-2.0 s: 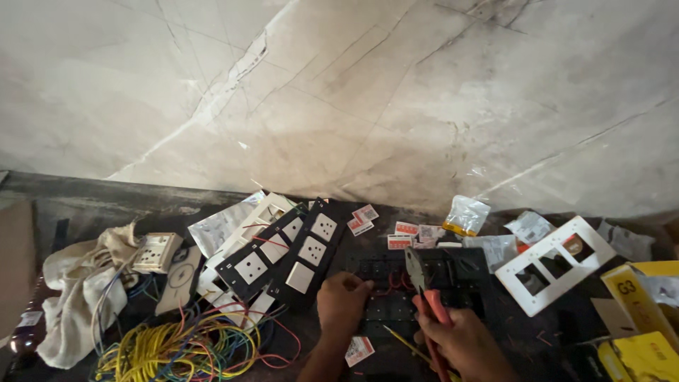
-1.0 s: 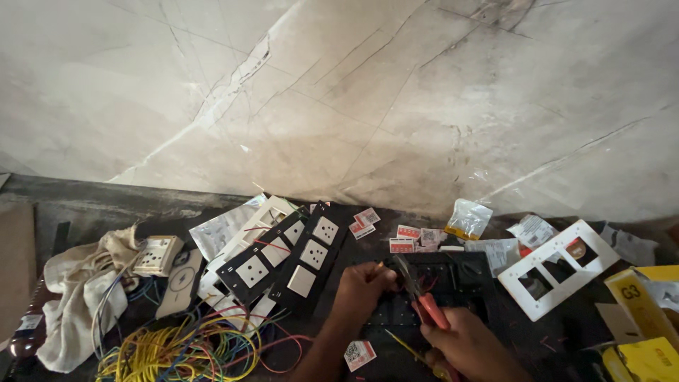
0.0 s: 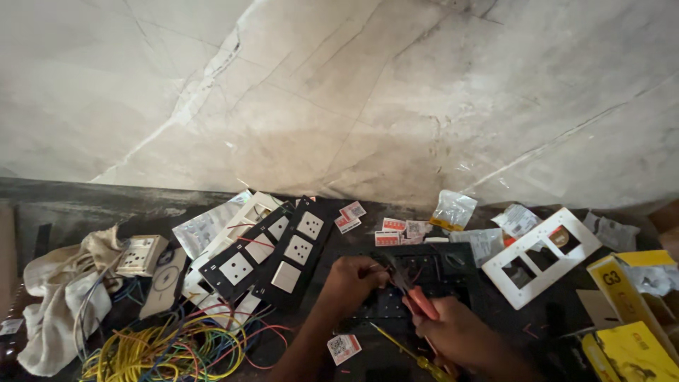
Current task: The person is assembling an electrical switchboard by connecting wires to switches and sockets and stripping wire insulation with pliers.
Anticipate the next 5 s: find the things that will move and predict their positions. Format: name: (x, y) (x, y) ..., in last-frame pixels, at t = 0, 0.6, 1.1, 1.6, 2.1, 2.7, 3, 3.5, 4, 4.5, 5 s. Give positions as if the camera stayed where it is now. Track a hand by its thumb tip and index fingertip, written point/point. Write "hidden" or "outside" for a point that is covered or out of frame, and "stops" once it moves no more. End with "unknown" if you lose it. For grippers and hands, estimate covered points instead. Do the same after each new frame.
red-handled pliers: (416, 297) (411, 293) (414, 291) (413, 299) (419, 287) (396, 366) (396, 365) (390, 354) stops
long red wire: (284, 330) (290, 327) (299, 327) (302, 323) (300, 324) (287, 329) (290, 328) (290, 320) (289, 314) stops
left hand: (384, 278)/(382, 277) (384, 276)/(382, 279) (400, 285)/(378, 284) (395, 284)/(377, 285) (396, 285)/(378, 279) (352, 253)/(361, 251) (362, 262)/(368, 260) (370, 263)/(374, 256) (365, 264)/(362, 257) (368, 267)/(365, 263) (370, 268)/(369, 267)
right hand: (412, 319)/(412, 325) (409, 315)/(426, 309) (412, 318)/(428, 326) (409, 322)/(411, 327) (412, 307)/(418, 309) (403, 369)/(405, 341) (400, 360)/(419, 357) (392, 336)/(406, 332) (376, 270)/(372, 257) (383, 268)/(377, 264) (380, 267)/(378, 268)

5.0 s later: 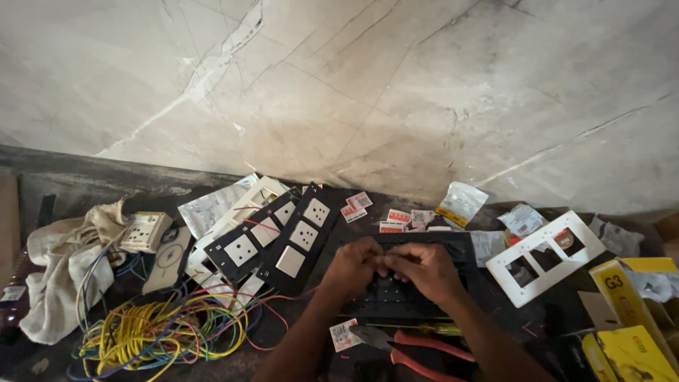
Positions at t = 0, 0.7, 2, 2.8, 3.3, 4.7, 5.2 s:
left hand: (380, 259)/(379, 257) (382, 275)/(383, 263) stops
right hand: (391, 259)/(387, 259) (390, 262)/(392, 269) (394, 276)/(388, 268) (396, 278)/(388, 267) (393, 269)/(398, 264) (391, 261)/(392, 265) (393, 275)/(388, 266)

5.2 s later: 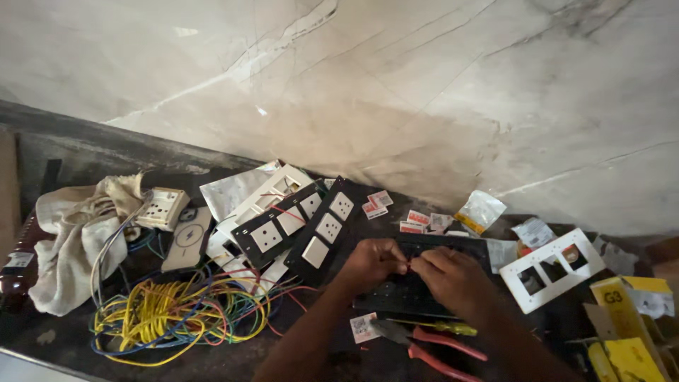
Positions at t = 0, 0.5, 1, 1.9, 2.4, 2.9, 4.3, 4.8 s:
yellow screwdriver: (437, 326) (437, 326) (432, 335) (446, 260) (424, 230) (423, 221) (400, 234) (400, 234)
left hand: (403, 270)/(402, 265) (402, 269)/(400, 265) (410, 259)/(404, 259) (393, 245)/(383, 232) (393, 246)/(388, 237) (393, 256)/(391, 244) stops
right hand: (421, 274)/(416, 265) (423, 316)/(424, 306) (443, 361)/(433, 340) (446, 271)/(447, 258) (413, 236)/(415, 217) (409, 218)/(429, 181) (392, 227)/(408, 221) (392, 238)/(402, 224)

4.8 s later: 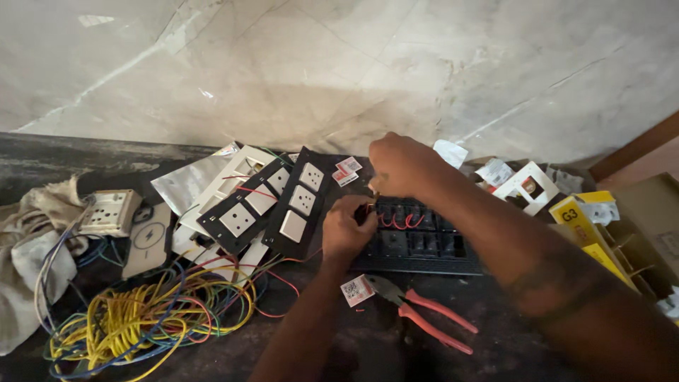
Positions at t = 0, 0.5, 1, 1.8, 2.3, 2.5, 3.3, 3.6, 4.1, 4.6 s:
yellow screwdriver: (377, 192) (378, 204) hidden hidden hidden hidden (371, 207) (387, 202) (398, 216) (377, 216)
long red wire: (298, 260) (300, 263) (301, 263) (301, 262) (300, 262) (302, 262) (300, 263) (302, 261) (347, 268) (351, 258)
left hand: (372, 214)/(369, 202) (375, 215)/(370, 205) (376, 215)/(372, 205) (373, 216)/(369, 205) (372, 216)/(369, 203) (373, 215)/(370, 203) (372, 215)/(367, 205) (376, 213)/(369, 205) (379, 212)/(372, 217) (362, 207)/(366, 215)
right hand: (371, 193)/(378, 179) (377, 195)/(385, 193) (376, 187)/(382, 180) (371, 199)/(376, 180) (380, 190)/(378, 183) (385, 193)/(385, 193) (372, 192)/(372, 177) (403, 195)/(404, 183) (375, 226)/(382, 221) (368, 225)/(374, 217)

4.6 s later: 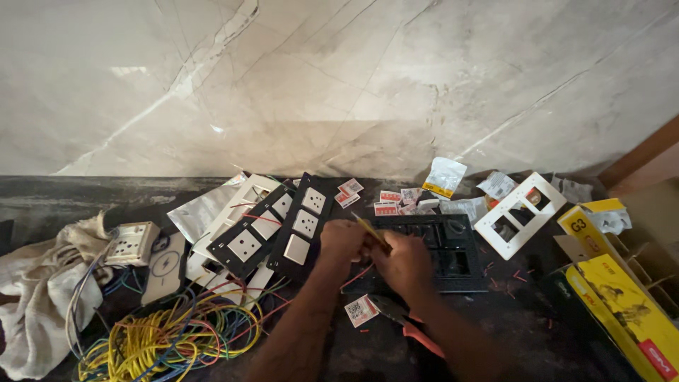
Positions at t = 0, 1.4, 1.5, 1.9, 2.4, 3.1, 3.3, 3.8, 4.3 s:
yellow screwdriver: (377, 236) (391, 230) (384, 230) (386, 242) (384, 238) (387, 235) (389, 230) (380, 230) (388, 221)
long red wire: (354, 278) (338, 288) (342, 286) (354, 278) (340, 291) (339, 290) (339, 289) (338, 290) (311, 305)
left hand: (364, 227)/(369, 233) (365, 236)/(363, 229) (368, 234)/(361, 231) (372, 236)/(366, 229) (367, 256)/(367, 230) (365, 255)/(365, 230) (364, 254)/(364, 229) (366, 253)/(365, 228) (391, 256)/(368, 229)
right hand: (368, 244)/(374, 236) (375, 240)/(377, 235) (374, 245)/(375, 238) (380, 245)/(380, 237) (384, 246)/(392, 251) (383, 245)/(384, 240) stops

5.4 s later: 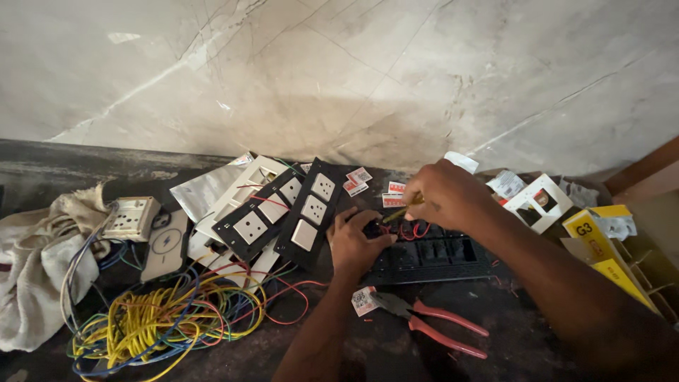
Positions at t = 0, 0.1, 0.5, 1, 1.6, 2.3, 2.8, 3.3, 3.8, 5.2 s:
yellow screwdriver: (407, 206) (404, 206) (395, 208) (382, 215) hidden hidden hidden hidden hidden hidden
right hand: (411, 218)/(410, 204) (405, 217)/(406, 204) (400, 215)/(397, 202) (384, 213)/(390, 192) (379, 218)/(378, 196) (377, 214)/(386, 195) (383, 213)/(383, 197) (383, 219)/(392, 200) (384, 214)/(387, 195) (384, 207)/(383, 200)

